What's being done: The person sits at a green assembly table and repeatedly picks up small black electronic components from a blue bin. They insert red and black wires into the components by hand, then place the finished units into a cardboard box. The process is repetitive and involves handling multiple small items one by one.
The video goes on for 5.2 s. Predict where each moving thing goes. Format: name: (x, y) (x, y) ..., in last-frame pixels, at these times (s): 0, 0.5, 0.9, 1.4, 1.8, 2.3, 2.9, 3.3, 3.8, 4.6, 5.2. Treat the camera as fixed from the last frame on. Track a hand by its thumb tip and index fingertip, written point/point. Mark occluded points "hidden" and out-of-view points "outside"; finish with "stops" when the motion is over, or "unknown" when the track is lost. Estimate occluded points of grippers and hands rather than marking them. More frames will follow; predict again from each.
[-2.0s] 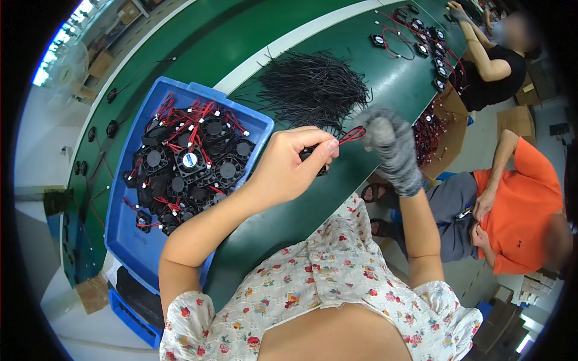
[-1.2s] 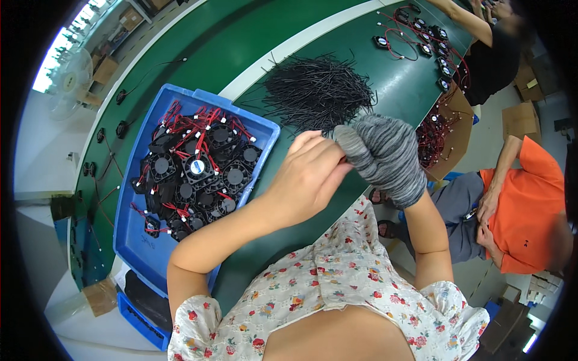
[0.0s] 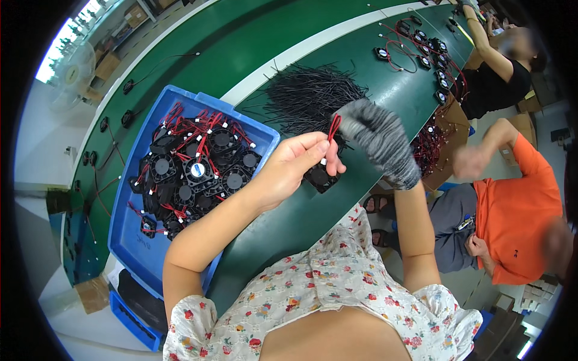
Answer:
small black fan with red and black wires: (322, 176) (318, 187) (319, 185) (316, 174) (313, 170) (313, 165) (311, 165) (316, 183) (313, 164) (319, 179) (315, 190)
black twist tie: hidden (322, 147) (325, 142) (328, 136) (330, 139) hidden hidden hidden hidden (338, 149) (337, 152)
left hand: (326, 141)/(334, 162) (329, 151)/(331, 165) (322, 140)/(331, 159) (324, 136)/(324, 157) (326, 143)/(330, 149) (321, 138)/(324, 130) (337, 166)/(341, 157) (327, 154)/(328, 157) (331, 150)/(330, 148) (327, 145)/(331, 152) (330, 150)/(333, 157)
right hand: (346, 121)/(341, 117) (340, 142)/(329, 136) (335, 140)/(328, 140) (337, 142)/(334, 136) (337, 148)/(337, 143) (333, 143)/(334, 137) (354, 160)/(339, 169) (335, 159)/(341, 159) (354, 142)/(342, 161) (349, 161)/(346, 142) (343, 153)/(349, 135)

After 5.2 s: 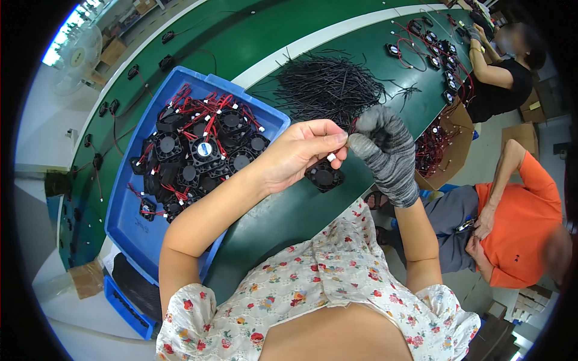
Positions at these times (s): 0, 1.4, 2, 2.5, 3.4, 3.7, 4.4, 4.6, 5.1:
small black fan with red and black wires: (393, 51) (389, 50) (402, 21) (386, 40) (321, 123) (330, 146) (312, 159) (305, 165) (294, 144)
left hand: (342, 136)/(344, 143) (187, 111)/(184, 103) (285, 76)/(303, 30) (369, 47)/(373, 43) (329, 112)/(342, 106) (337, 136)/(350, 128) (325, 139)/(334, 147) (322, 145)/(329, 154) (304, 141)/(304, 135)
right hand: (355, 139)/(361, 121) (394, 59)/(396, 42) (402, 31)/(395, 17) (401, 60)/(393, 63) (500, 219)/(473, 199) (403, 98)/(381, 99) (477, 95)/(456, 101) (496, 131)/(475, 135) (431, 146)/(434, 139)

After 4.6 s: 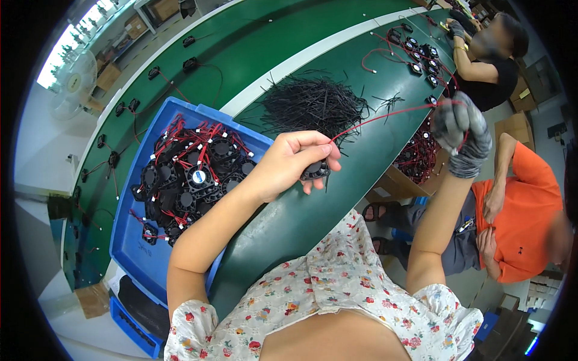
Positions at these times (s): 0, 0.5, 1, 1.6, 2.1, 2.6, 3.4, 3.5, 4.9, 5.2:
small black fan with red and black wires: (314, 168) (300, 153) (272, 123) (316, 146) (314, 149) (313, 162) (313, 162) (314, 164) (317, 175) (317, 175)
left hand: (329, 147)/(336, 155) (311, 147)/(310, 142) (283, 110)/(284, 106) (316, 132)/(332, 125) (316, 134)/(330, 133) (321, 141)/(328, 153) (320, 137)/(329, 150) (321, 139)/(329, 152) (330, 152)/(346, 166) (329, 154)/(344, 166)
right hand: (478, 112)/(461, 120) (425, 143)/(427, 137) (440, 177)/(429, 172) (338, 108)/(341, 115) (326, 114)/(328, 119) (339, 109)/(332, 108) (337, 124)/(326, 118) (336, 126)/(323, 120) (351, 156)/(339, 131) (354, 160)/(341, 133)

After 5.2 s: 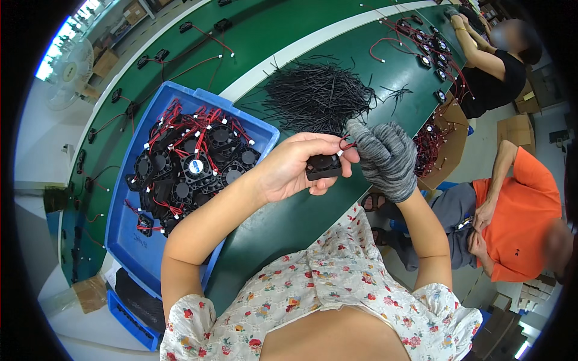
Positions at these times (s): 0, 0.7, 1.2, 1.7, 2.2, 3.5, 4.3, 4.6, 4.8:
small black fan with red and black wires: (323, 166) (325, 174) (334, 181) (337, 185) (341, 189) (334, 169) (329, 156) (326, 163) (323, 159)
left hand: (337, 144)/(352, 157) (341, 145)/(345, 166) (349, 157)/(344, 173) (344, 156)/(341, 162) (353, 162)/(349, 180) (345, 153)/(342, 168) (339, 125)/(339, 146) (339, 129)/(339, 150) (336, 124)/(337, 147)
right hand: (361, 151)/(350, 122) (367, 164)/(349, 146) (376, 144)/(365, 125) (360, 125)/(358, 136) (361, 131)/(353, 128) (361, 137)/(352, 121) (394, 106)/(393, 107) (353, 117)/(341, 116) (352, 126)/(340, 125)

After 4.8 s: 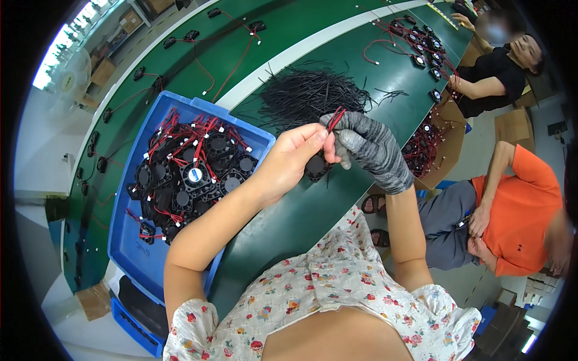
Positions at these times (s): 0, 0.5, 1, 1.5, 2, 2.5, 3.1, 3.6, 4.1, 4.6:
small black fan with red and black wires: (316, 166) (317, 171) (316, 174) (314, 170) (314, 163) (304, 147) (305, 145) (316, 162) (314, 154) (317, 165)
left hand: (328, 131)/(329, 154) (330, 138)/(330, 157) (327, 140)/(330, 155) (326, 129)/(325, 153) (325, 126)/(324, 147) (326, 132)/(329, 139) (330, 136)/(337, 127) (331, 143)/(331, 143) (323, 127)/(327, 129) (329, 140)/(330, 141)
right hand: (344, 133)/(332, 131) (343, 136)/(331, 135) (334, 132)/(331, 135) (334, 129)/(329, 133) (342, 136)/(338, 132) (336, 138)/(337, 135) (361, 128)/(336, 155) (337, 144)/(335, 151) (344, 124)/(338, 136) (337, 148)/(338, 144)

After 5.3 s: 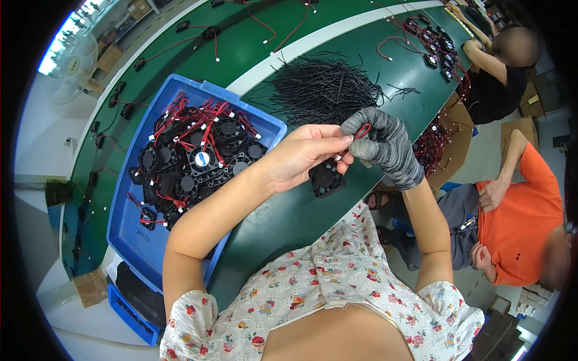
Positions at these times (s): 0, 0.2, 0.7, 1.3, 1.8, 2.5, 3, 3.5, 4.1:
small black fan with red and black wires: (326, 178) (324, 181) (324, 182) (321, 176) (266, 177) hidden hidden hidden hidden
small black fan with red and black wires: (431, 61) (431, 61) (431, 61) (431, 61) (431, 61) (429, 55) (365, 104) (347, 143) (345, 152)
left hand: (349, 136)/(354, 143) (349, 145)/(357, 153) (351, 142)/(357, 154) (354, 143)/(356, 154) (289, 140)/(293, 135) (147, 136)/(146, 125) (365, 101)/(353, 81) (363, 136)/(369, 132) (358, 144)/(369, 143)
right hand: (352, 147)/(347, 127) (356, 152)/(350, 135) (363, 142)/(367, 137) (362, 140)/(354, 132) (380, 75)/(378, 59) (440, 54)/(426, 51) (386, 98)/(363, 84) (394, 99)/(368, 93) (403, 125)/(396, 115)

